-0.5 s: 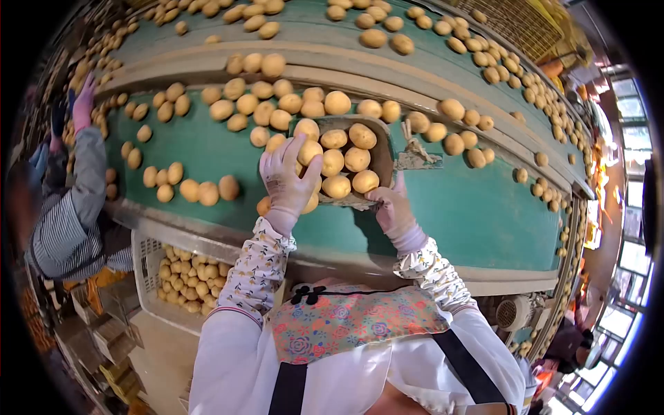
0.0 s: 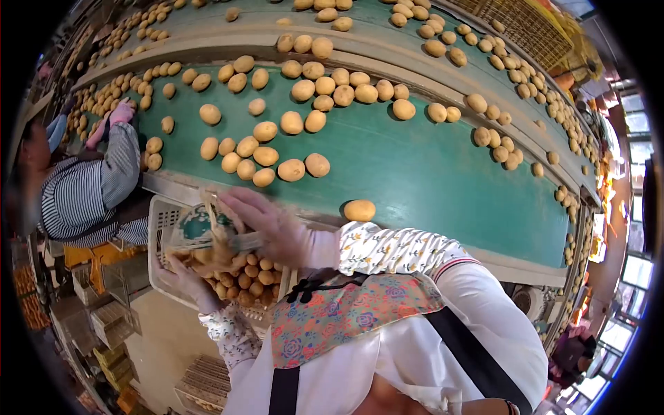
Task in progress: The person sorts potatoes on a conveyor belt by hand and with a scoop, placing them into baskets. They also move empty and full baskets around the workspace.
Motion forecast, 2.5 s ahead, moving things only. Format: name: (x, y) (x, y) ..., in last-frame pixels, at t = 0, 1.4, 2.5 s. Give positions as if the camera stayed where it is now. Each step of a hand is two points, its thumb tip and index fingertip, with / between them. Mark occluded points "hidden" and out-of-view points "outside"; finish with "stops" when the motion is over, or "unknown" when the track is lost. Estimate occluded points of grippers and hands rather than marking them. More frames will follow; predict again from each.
green dirt-caked scoop: (207, 228) (303, 104) (383, 164)
left hand: (173, 247)/(155, 246) (270, 98)/(253, 76) (342, 121)/(348, 120)
right hand: (251, 235)/(228, 201) (317, 124)/(325, 105) (443, 220)/(462, 205)

